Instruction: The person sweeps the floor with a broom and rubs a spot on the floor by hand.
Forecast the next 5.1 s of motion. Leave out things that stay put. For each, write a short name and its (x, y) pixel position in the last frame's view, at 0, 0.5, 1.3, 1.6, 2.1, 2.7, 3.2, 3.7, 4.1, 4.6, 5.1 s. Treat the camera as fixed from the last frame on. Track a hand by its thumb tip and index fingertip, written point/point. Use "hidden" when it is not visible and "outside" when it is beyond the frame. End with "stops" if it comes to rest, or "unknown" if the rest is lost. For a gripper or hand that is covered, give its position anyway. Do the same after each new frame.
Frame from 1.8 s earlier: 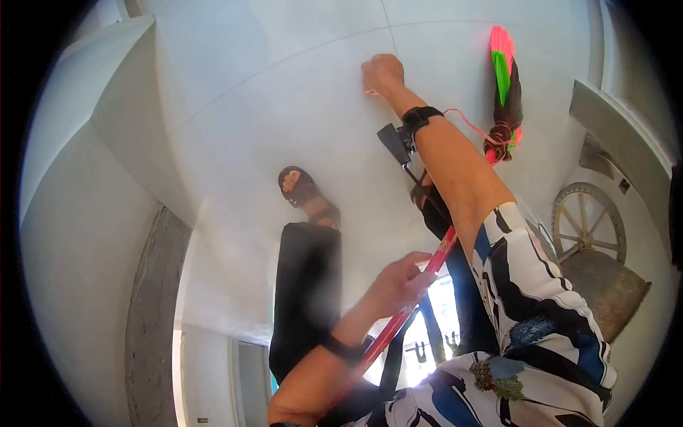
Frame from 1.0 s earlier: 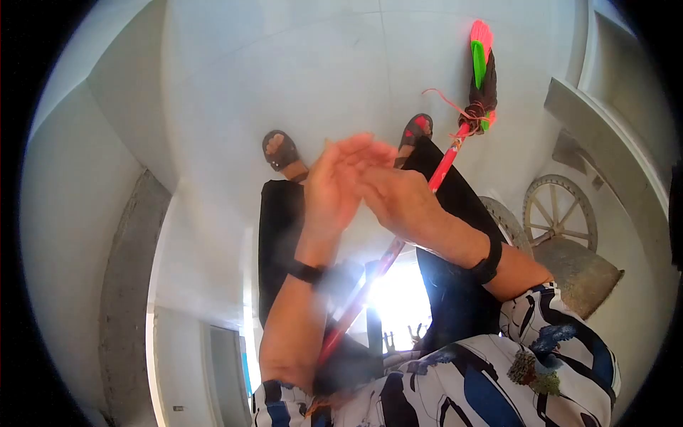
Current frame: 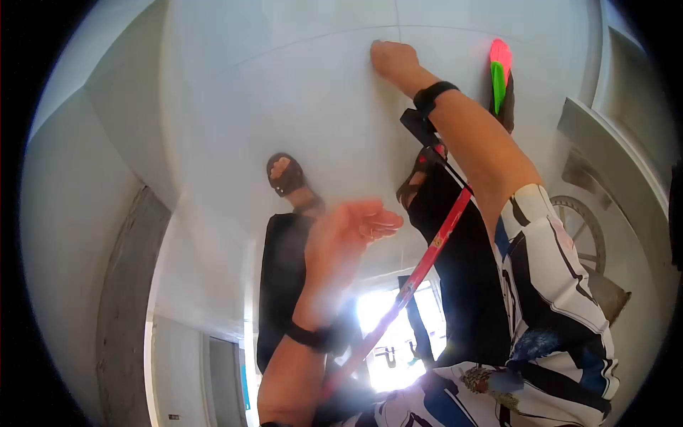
left hand: (338, 205)/(378, 204) (343, 203)/(383, 204) (349, 200)/(380, 203) (331, 193)/(361, 191) (332, 191)/(363, 189) unknown
right hand: (381, 55)/(382, 57) (373, 67)/(386, 69) (374, 60)/(379, 64) (382, 124)/(391, 132) (381, 143)/(385, 139) (368, 62)/(377, 58) (372, 72)/(382, 76) (368, 228)/(369, 217) (380, 89)/(393, 95) (370, 59)/(378, 70) (374, 150)/(387, 161)

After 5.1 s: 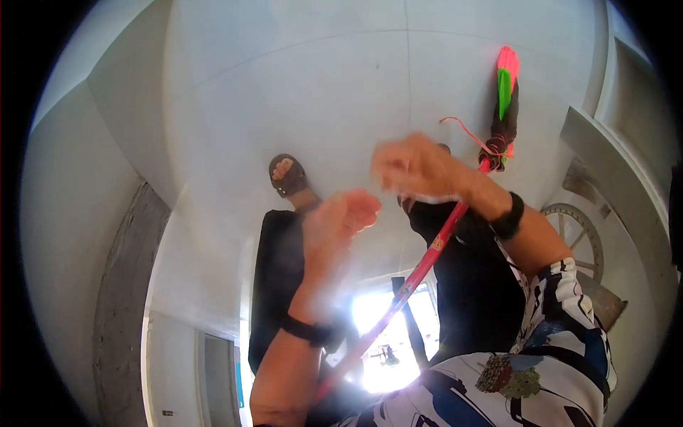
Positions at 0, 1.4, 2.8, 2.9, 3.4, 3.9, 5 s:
left hand: (339, 194)/(366, 196) (335, 197)/(360, 199) (335, 195)/(358, 212) stops
right hand: (379, 156)/(391, 167) (368, 156)/(352, 145) (392, 115)/(368, 88) (393, 93)/(369, 61) (382, 110)/(371, 74) (344, 130)/(325, 100) (362, 152)/(341, 121)

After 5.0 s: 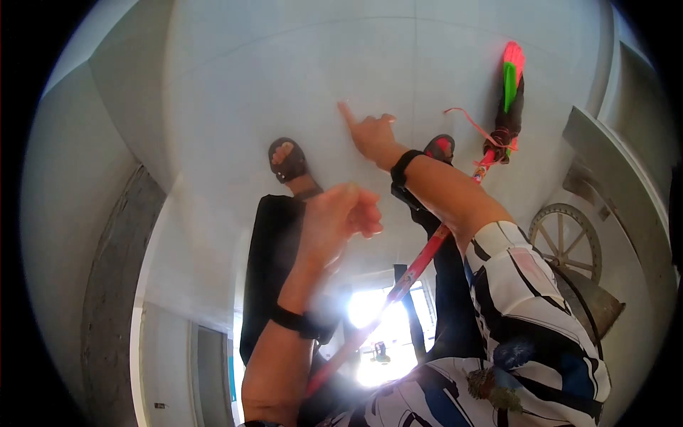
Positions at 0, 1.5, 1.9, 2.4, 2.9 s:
right hand: (364, 138)/(345, 105) (390, 111)/(382, 92) (379, 131)/(370, 98) (368, 111)/(370, 104) (354, 104)/(363, 107)

